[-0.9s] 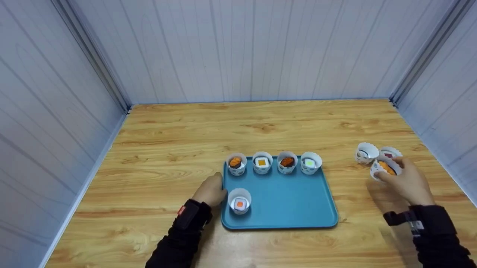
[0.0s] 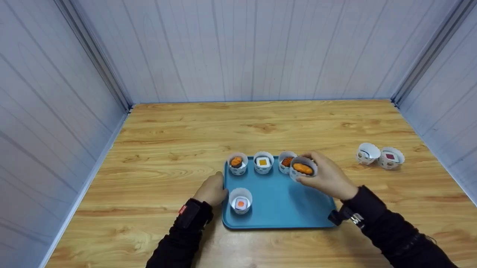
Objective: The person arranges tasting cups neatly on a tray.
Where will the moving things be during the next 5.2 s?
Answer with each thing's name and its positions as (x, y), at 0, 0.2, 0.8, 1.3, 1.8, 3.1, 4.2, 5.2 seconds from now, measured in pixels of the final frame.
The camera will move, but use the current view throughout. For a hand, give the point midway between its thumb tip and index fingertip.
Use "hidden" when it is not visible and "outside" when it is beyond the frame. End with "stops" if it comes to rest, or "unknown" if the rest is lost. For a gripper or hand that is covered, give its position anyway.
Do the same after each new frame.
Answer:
paper cup with long orange-topped sushi: (303, 170) (291, 176) (268, 196) stops
paper cup with dark red-centered sushi: (391, 158) (391, 158) (391, 158) (391, 158) (391, 158) (391, 158) (394, 159) (349, 151)
right hand: (295, 167) (283, 174) (262, 194) (262, 194) (292, 165) (392, 151) (395, 153) (347, 147)

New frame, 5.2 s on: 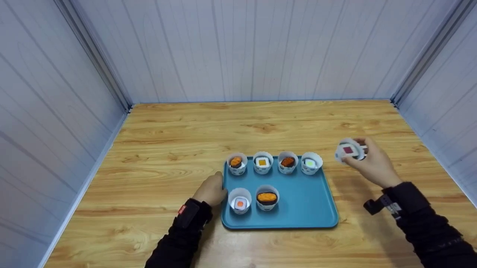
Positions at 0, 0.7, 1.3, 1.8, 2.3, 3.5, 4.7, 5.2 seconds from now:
paper cup with dark red-centered sushi: (348, 151) (301, 188) (293, 198) stops
paper cup with white sushi roll: (367, 153) (367, 153) (367, 153) (367, 153) (367, 153) (366, 153) (347, 152) (328, 181)
right hand: (346, 147) (294, 185) (286, 195) (289, 190) (332, 146) (363, 146) (342, 148) (320, 178)

